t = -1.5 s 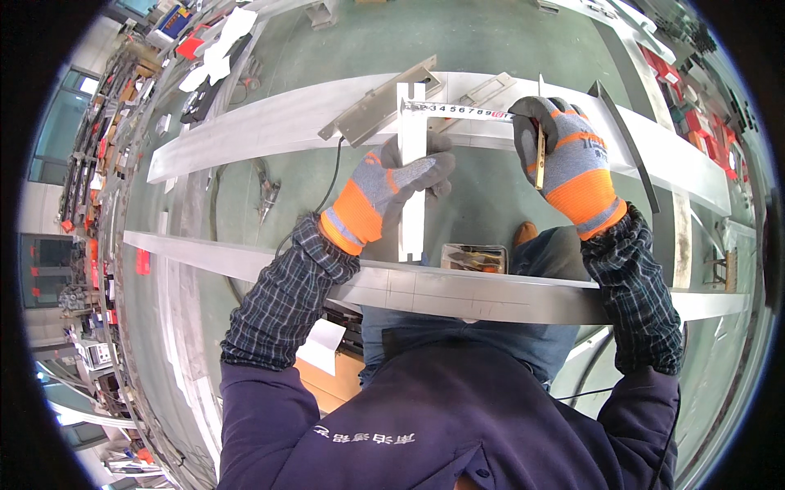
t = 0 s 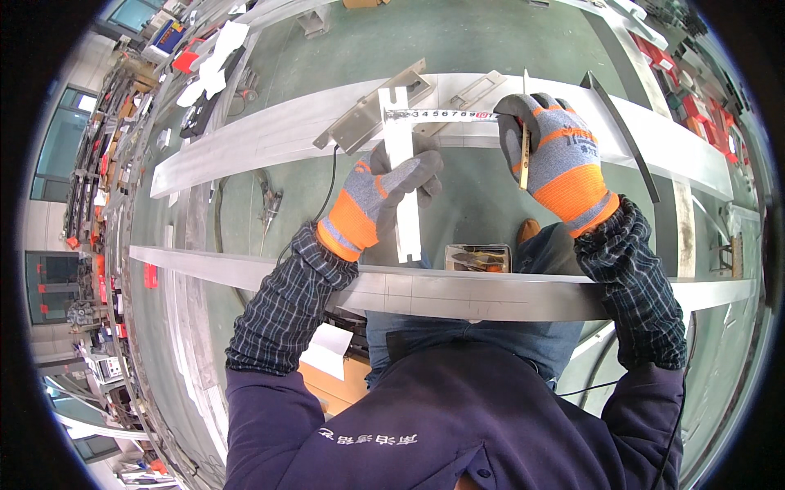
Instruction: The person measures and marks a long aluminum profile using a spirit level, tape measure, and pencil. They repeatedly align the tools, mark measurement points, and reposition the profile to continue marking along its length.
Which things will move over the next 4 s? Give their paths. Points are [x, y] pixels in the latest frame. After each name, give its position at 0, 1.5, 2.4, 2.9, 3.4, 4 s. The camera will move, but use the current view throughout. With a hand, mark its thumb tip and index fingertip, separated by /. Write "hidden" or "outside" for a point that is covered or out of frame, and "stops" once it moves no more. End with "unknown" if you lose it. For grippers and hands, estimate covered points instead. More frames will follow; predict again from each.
red tape measure: [509, 132] [562, 75] [560, 105] [438, 131] [356, 180] [373, 196]
wooden pencil: [525, 135] [583, 95] [590, 88] [548, 129] [616, 93] [611, 120]
short white profile piece: [400, 174] [392, 156] [483, 119] [522, 106] stops
left hand: [432, 158]/[434, 148] [410, 138]/[413, 128] [548, 82]/[555, 73] [407, 112]/[414, 78] [346, 129]/[358, 134] [376, 138]/[387, 155]
right hand: [514, 155]/[518, 109] [553, 80]/[552, 63] [549, 75]/[543, 65] [511, 118]/[500, 98] [579, 79]/[565, 73] [591, 113]/[586, 111]

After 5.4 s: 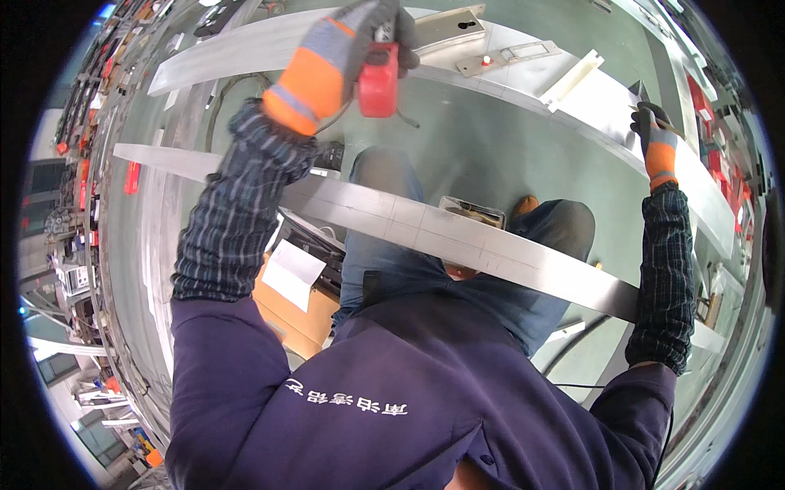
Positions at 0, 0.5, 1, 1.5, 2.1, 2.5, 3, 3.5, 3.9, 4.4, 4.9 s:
red tape measure: [379, 80] [329, 316] [355, 318] [357, 317] [366, 319] [366, 323] stops
wooden pencil: [662, 124] [680, 122] [636, 116] [450, 200] [485, 165] [489, 213] [488, 220] stops
left hand: [397, 39]/[409, 33] [337, 250]/[349, 255] [370, 259]/[379, 252] [375, 249]/[384, 246] [382, 246]/[397, 258] [384, 247]/[391, 265] [385, 253]/[394, 264] [388, 260]/[393, 262] [386, 254]/[396, 262] stops
right hand: [643, 107]/[637, 103] [654, 93]/[648, 89] [594, 93]/[549, 64] [411, 195]/[387, 168] [434, 174]/[415, 153] [441, 209]/[428, 193] [439, 221]/[424, 207] [438, 222]/[424, 207] stops

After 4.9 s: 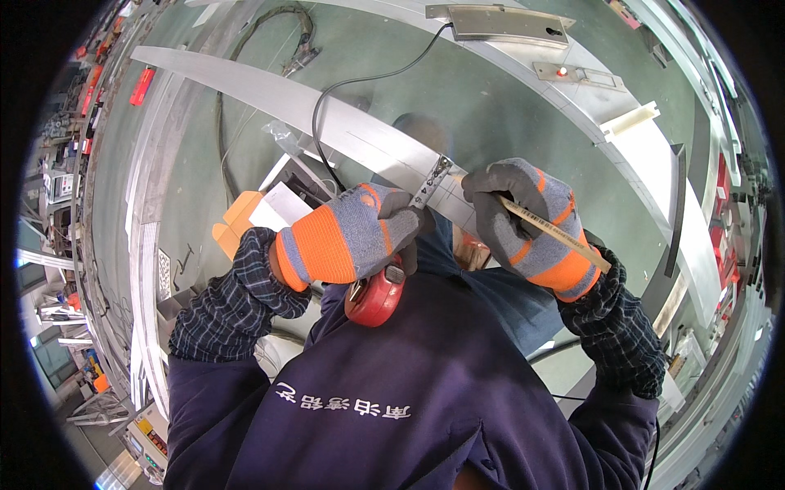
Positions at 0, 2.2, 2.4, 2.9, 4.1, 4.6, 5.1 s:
wooden pencil: [532, 220] [510, 256] [510, 256] [510, 252] stops
right hand: [483, 213]/[475, 188] [467, 242]/[454, 226] [465, 241]/[452, 225] [466, 242]/[454, 225] [466, 240]/[452, 223] [470, 241]/[456, 220] [470, 239]/[456, 218]

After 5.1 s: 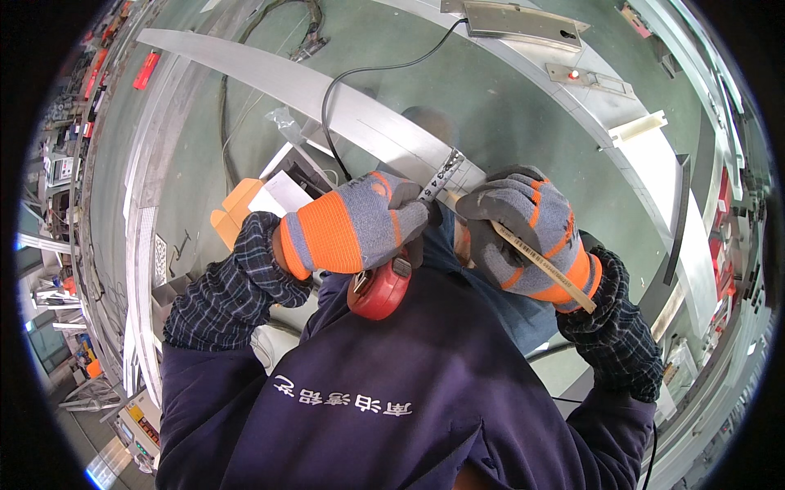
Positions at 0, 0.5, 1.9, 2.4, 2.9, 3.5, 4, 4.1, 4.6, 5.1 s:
red tape measure: [379, 288] [379, 288] [469, 348] [459, 340] [454, 335] [460, 342] [457, 343] [457, 344] [453, 342] [451, 341]
wooden pencil: [519, 245] [519, 245] [655, 321] [636, 327] [632, 277] [612, 297] [604, 295] stops
left hand: [420, 224]/[417, 226] [424, 214]/[415, 224] [527, 289]/[520, 303] [516, 277]/[508, 291] [504, 276]/[502, 290] [507, 282]/[505, 295] [506, 280]/[505, 291] [508, 278]/[507, 288] [494, 291]/[495, 294] [488, 294]/[492, 288]
right hand: [477, 235]/[465, 213] [477, 237]/[465, 212] [648, 290]/[646, 268] [619, 294]/[614, 282] [608, 252]/[601, 235] [576, 278]/[582, 261] [567, 277]/[572, 264] [566, 277]/[571, 264] stops

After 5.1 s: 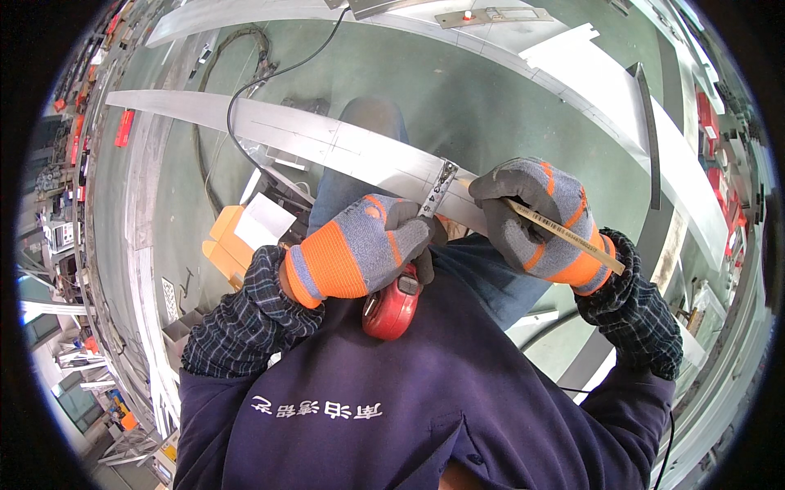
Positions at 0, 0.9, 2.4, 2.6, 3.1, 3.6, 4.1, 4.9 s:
wooden pencil: [542, 222] [544, 222] [531, 250] stops
left hand: [419, 250]/[427, 245] [421, 248]/[426, 247] [423, 247]/[430, 247] [423, 247]/[432, 248] [426, 238]/[436, 246] [426, 239]/[439, 245] [422, 244]/[431, 248] [429, 235]/[445, 243]
right hand: [492, 217]/[486, 194] [494, 219]/[488, 199] [484, 233]/[478, 224] [484, 232]/[477, 225] [481, 233]/[478, 227] [485, 235]/[473, 228] [479, 240]/[472, 230] [487, 234]/[474, 225]

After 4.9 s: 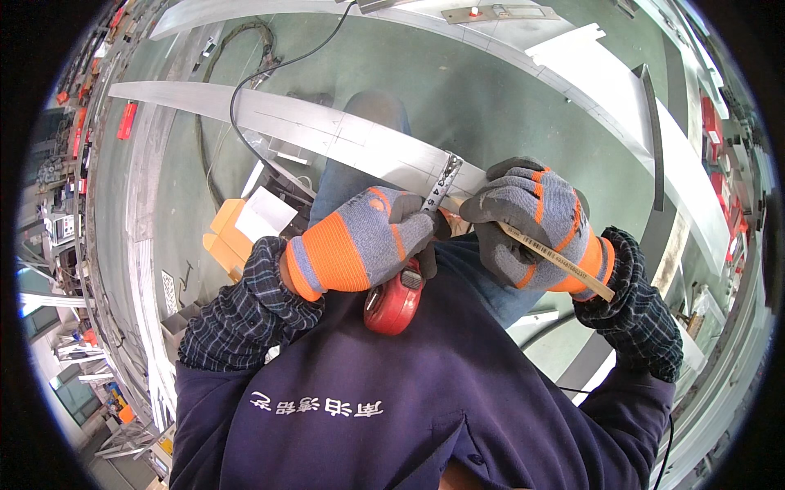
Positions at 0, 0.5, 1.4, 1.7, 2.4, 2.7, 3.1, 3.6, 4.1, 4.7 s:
red tape measure: [392, 300] [393, 302] [369, 237] [466, 164] [626, 87] stops
wooden pencil: [532, 244] [535, 244] [557, 221] [510, 199] [645, 99] [659, 132] [655, 150] [709, 161] [500, 220] [528, 245]
metal try square: [655, 132] [655, 132] [655, 132] [655, 132] [655, 132] [648, 106] [647, 120] [699, 128] [355, 123] [360, 160]
left hand: [431, 228]/[447, 237] [427, 227]/[437, 242] [380, 139]/[402, 150] [436, 88]/[449, 69] [390, 220]/[419, 203] [377, 210]/[402, 190] [383, 229]/[404, 204] [318, 196]/[308, 154] [225, 207]/[283, 158] [260, 190]/[270, 166]
right hand: [490, 228]/[478, 218] [483, 232]/[478, 223] [495, 208]/[495, 171] [440, 222]/[480, 129] [633, 87]/[640, 76] [652, 122]/[666, 109] [653, 150]/[658, 130] [699, 133]/[710, 113] [482, 212]/[479, 166] [507, 244]/[509, 197]

